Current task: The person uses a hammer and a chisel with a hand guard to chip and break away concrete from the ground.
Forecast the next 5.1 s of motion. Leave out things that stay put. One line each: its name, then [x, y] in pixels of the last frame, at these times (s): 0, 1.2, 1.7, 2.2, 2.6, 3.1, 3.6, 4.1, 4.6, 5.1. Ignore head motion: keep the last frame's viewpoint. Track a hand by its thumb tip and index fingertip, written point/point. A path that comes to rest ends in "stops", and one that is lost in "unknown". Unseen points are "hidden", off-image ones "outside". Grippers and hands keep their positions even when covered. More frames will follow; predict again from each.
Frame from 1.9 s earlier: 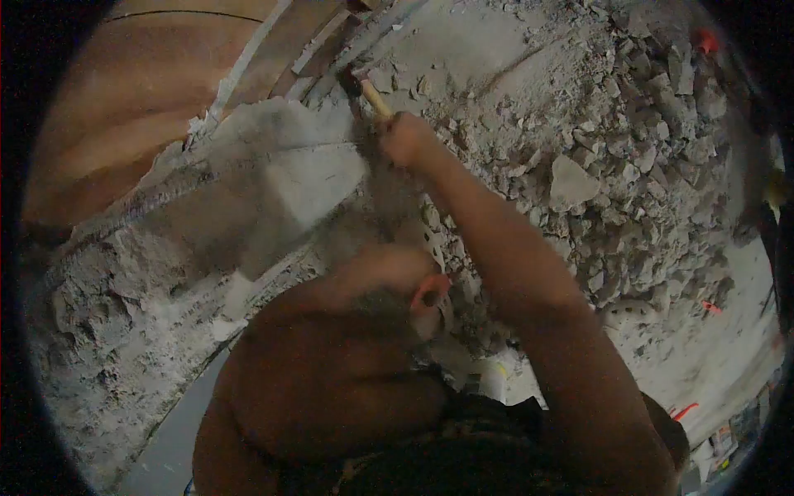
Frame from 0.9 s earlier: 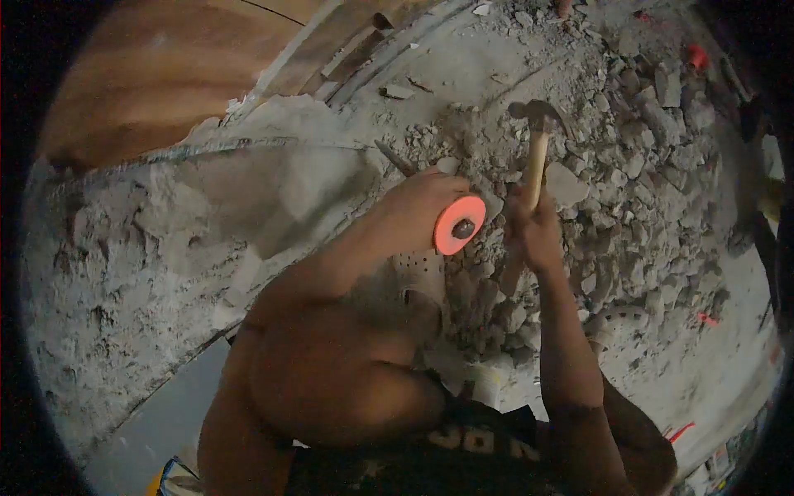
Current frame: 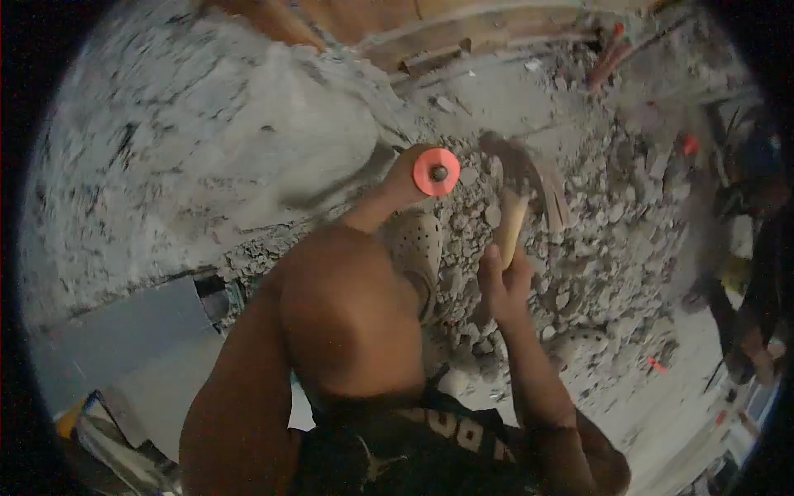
claw hammer with wooden handle: [509, 233] [485, 190] [476, 198] [458, 194] [565, 143] [688, 256] [555, 246] [487, 216] [463, 219] [445, 223]
chisel with orange hand guard: [434, 171] [415, 137] [410, 119] [403, 119] [411, 124] [411, 128] [412, 140] [417, 147] [414, 149] [403, 154]
left hand: [446, 185]/[450, 163] [437, 160]/[431, 130] [417, 111]/[425, 104] [423, 120]/[425, 106] [432, 136]/[430, 114] [420, 136]/[417, 122] [416, 146]/[416, 136] [416, 157]/[415, 143] [413, 150]/[417, 137] [412, 162]/[416, 143]
right hand: [490, 249]/[490, 250] [492, 216]/[485, 225] [486, 206]/[477, 221] [468, 210]/[465, 225] [522, 220]/[490, 209] [556, 271]/[505, 254] [519, 270]/[506, 260] [475, 244]/[471, 261] [463, 235]/[458, 247] [442, 237]/[447, 256]

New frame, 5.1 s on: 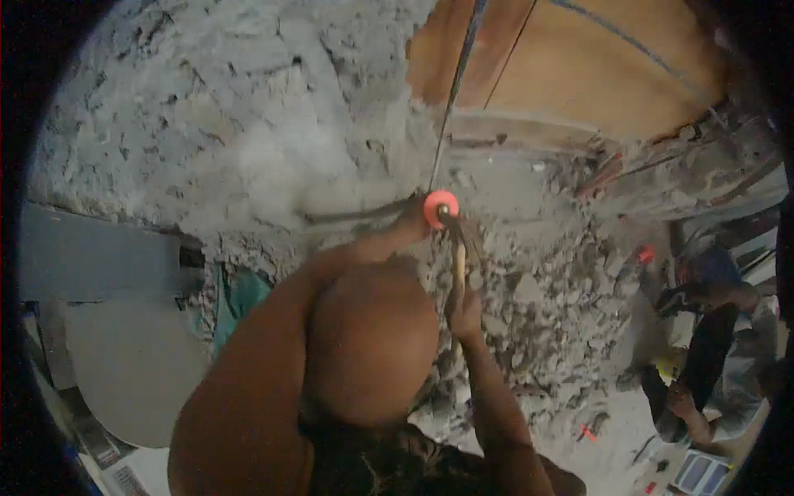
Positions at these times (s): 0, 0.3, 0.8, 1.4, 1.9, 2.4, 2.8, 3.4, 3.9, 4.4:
claw hammer with wooden handle: [459, 270] [480, 286] [500, 299] [630, 409] [428, 291] [437, 287] [639, 346] [444, 291] [719, 429] [447, 315]
left hand: [444, 217]/[452, 204] [430, 221]/[431, 214] [174, 325]/[186, 319] [232, 171]/[254, 132] [413, 199]/[428, 161] [406, 266]/[411, 233] [209, 324]/[220, 273] [223, 292]/[224, 246] [150, 289]/[170, 235] [187, 313]/[206, 280]
right hand: [456, 280]/[451, 297] [469, 297]/[465, 302] [484, 311]/[478, 315] [576, 393]/[567, 362] [415, 299]/[420, 307] [426, 300]/[424, 307] [615, 332]/[606, 320] [435, 297]/[441, 302] [698, 366]/[706, 379] [433, 326]/[440, 327]

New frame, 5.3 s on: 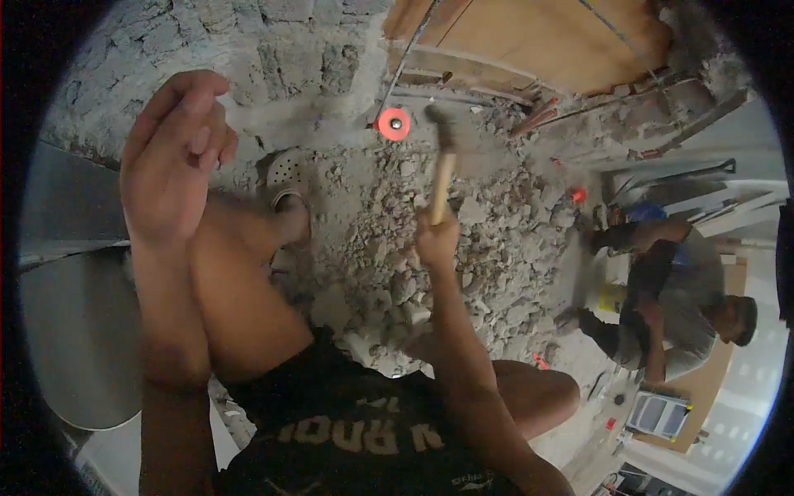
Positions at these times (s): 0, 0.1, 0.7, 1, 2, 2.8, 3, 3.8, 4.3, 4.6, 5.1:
claw hammer with wooden handle: [440, 192] [532, 177] [391, 206] [573, 170] [706, 229] [609, 163] [670, 207] [591, 220] [389, 226] [409, 228] [392, 228]
chisel with orange hand guard: [392, 124] [392, 124] [392, 124] [392, 124] [392, 124] [392, 124] [392, 124] [392, 124] [392, 124] [392, 124] [416, 114]
left hand: [189, 93]/[224, 74] [186, 103]/[221, 83] [230, 74]/[262, 69] [213, 109]/[243, 106] [187, 95]/[223, 88] [355, 181]/[352, 167] [369, 202]/[362, 184] [367, 191]/[356, 178] [358, 205]/[351, 193] [409, 177]/[422, 144] [422, 119]/[424, 113]
right hand: [422, 207]/[428, 204] [481, 184]/[493, 180] [382, 209]/[388, 207] [514, 168]/[521, 172] [615, 145]/[632, 152] [554, 147]/[540, 152] [577, 134]/[565, 131] [517, 156]/[513, 159] [381, 234]/[384, 237] [400, 222]/[397, 231] [378, 235]/[379, 237]

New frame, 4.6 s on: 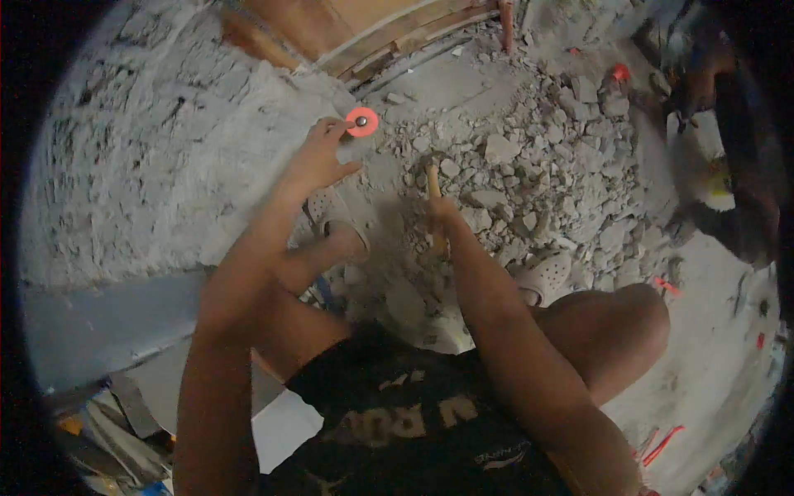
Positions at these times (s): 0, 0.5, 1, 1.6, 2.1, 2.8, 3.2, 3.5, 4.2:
claw hammer with wooden handle: [435, 198] [432, 204] [426, 202] [431, 194] [436, 190] [450, 179] [480, 155] [486, 119] [510, 148]
chisel with orange hand guard: [360, 122] [373, 100] [367, 114] [323, 148] [361, 208] [416, 159] [419, 153] [426, 135] [420, 125]
left hand: [357, 165]/[351, 131] [381, 100]/[380, 94] [363, 113]/[377, 102] [315, 132]/[309, 135] [363, 189]/[372, 195] [431, 171]/[423, 149] [427, 162]/[431, 142] [429, 140]/[427, 124] [423, 128]/[419, 119]
right hand: [423, 197]/[427, 206] [419, 217]/[424, 218] [417, 211]/[423, 213] [420, 201]/[424, 212] [427, 196]/[429, 206] [441, 185]/[448, 189] [468, 151]/[472, 160] [462, 125]/[463, 130] [471, 144]/[467, 150]

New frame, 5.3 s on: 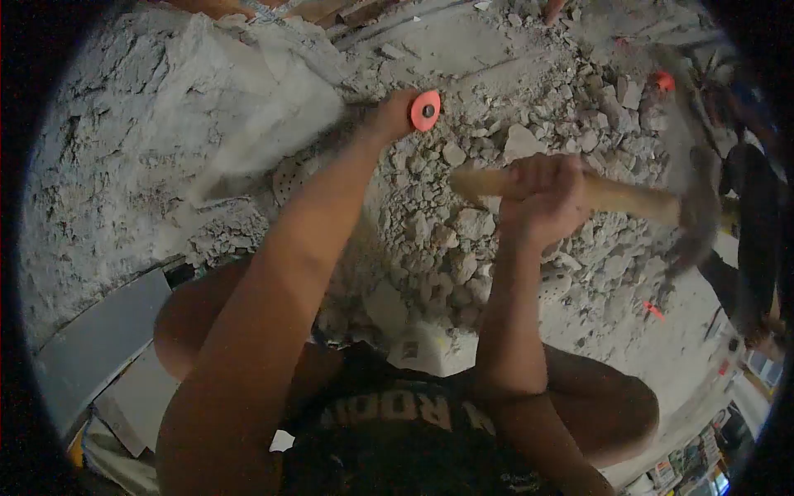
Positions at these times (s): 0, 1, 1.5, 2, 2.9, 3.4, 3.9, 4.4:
claw hammer with wooden handle: [602, 192] [500, 139] [435, 26] outside [415, 38] [422, 80] [421, 101] [410, 109]
chisel with orange hand guard: [423, 110] [406, 118] [366, 67] [354, 59] stops
left hand: [423, 114]/[420, 100] [424, 120]/[409, 98] [378, 67]/[368, 55] [367, 56]/[360, 45] stops
right hand: [560, 165]/[546, 163] [479, 133]/[479, 151] [421, 53]/[393, 88] [423, 29]/[410, 67] [413, 47]/[419, 77] [416, 73]/[426, 99] [416, 98]/[425, 120] [409, 102]/[422, 118]

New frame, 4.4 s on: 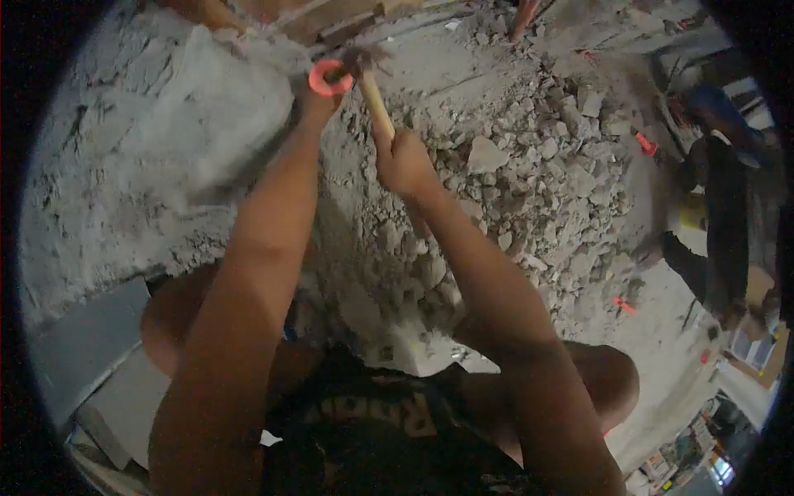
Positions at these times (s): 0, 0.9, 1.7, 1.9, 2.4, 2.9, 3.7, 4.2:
claw hammer with wooden handle: [382, 122] [432, 60] [482, 8] [395, 116] [381, 128] [412, 68] [392, 115] [380, 129]
right hand: [381, 116]/[392, 130] outside [380, 58]/[392, 72] [389, 107]/[400, 132] [390, 100]/[399, 112] [389, 63]/[402, 70] [392, 115]/[393, 145] [377, 127]/[382, 151]

